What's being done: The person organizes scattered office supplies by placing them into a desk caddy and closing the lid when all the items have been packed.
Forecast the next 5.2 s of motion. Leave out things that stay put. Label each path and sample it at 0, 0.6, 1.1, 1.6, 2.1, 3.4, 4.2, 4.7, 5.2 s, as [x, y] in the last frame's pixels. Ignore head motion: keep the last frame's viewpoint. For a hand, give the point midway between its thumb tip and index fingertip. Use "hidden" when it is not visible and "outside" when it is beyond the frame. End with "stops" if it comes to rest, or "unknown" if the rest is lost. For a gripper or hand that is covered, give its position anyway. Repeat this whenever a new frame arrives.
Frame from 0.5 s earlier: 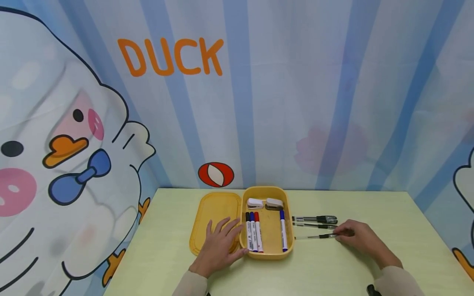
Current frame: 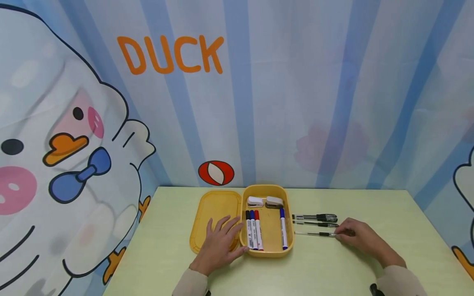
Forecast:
clear pen with black grip: [317, 234] [318, 232] [319, 230] [319, 230] [318, 229] [318, 225] [318, 223] [317, 220] [318, 215]
right hand: [327, 228] [330, 222] [331, 221] [331, 221] [332, 221] [331, 217] [331, 215] [329, 211] [332, 206]

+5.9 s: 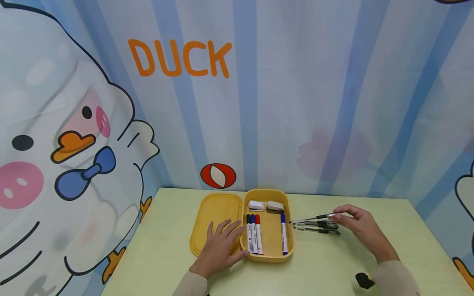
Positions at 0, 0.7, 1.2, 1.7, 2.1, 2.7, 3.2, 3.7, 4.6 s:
clear pen with black grip: [313, 219] [300, 219] [290, 222] [284, 227] [281, 231] [274, 234] [271, 234] stops
right hand: [326, 209] [313, 204] [301, 203] [290, 203] [284, 204] [274, 205] [271, 204] [270, 205] [274, 205]

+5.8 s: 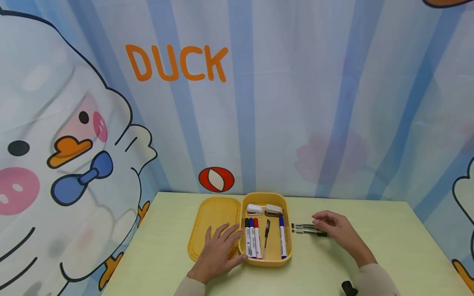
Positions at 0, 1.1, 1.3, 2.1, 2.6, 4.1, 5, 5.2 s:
right hand: [307, 213] [323, 218] [324, 219] [328, 222] [327, 230] [329, 221] [331, 215] [330, 213]

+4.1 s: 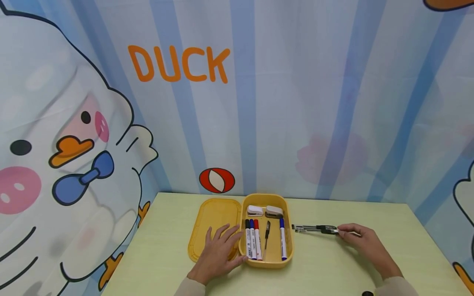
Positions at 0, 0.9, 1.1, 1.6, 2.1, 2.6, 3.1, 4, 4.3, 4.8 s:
clear pen with black grip: [318, 231] [319, 232] [319, 231] [316, 228] [310, 226] [301, 225] [291, 226] [284, 229] [281, 231] [276, 231]
right hand: [330, 222] [331, 216] [330, 215] [328, 209] [320, 204] [308, 202] [296, 201] [286, 203] [282, 202] [276, 202]

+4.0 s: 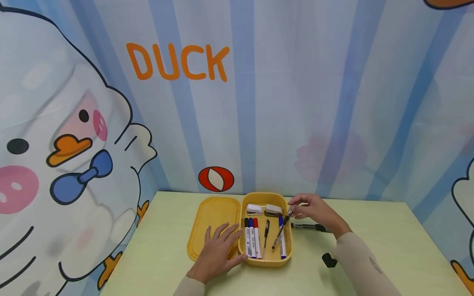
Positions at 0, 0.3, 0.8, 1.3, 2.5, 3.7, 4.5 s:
clear pen with black grip: [283, 228] [280, 230] [275, 230] [274, 232] [276, 238] stops
right hand: [285, 202] [281, 201] [275, 201] [273, 200] [278, 202] [303, 212] [316, 215]

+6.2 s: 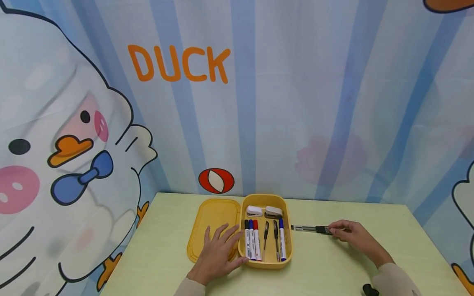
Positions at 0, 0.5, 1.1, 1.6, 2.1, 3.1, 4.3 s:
right hand: [322, 221] [321, 221] [322, 224] [323, 228] [324, 230] [327, 226] [331, 216]

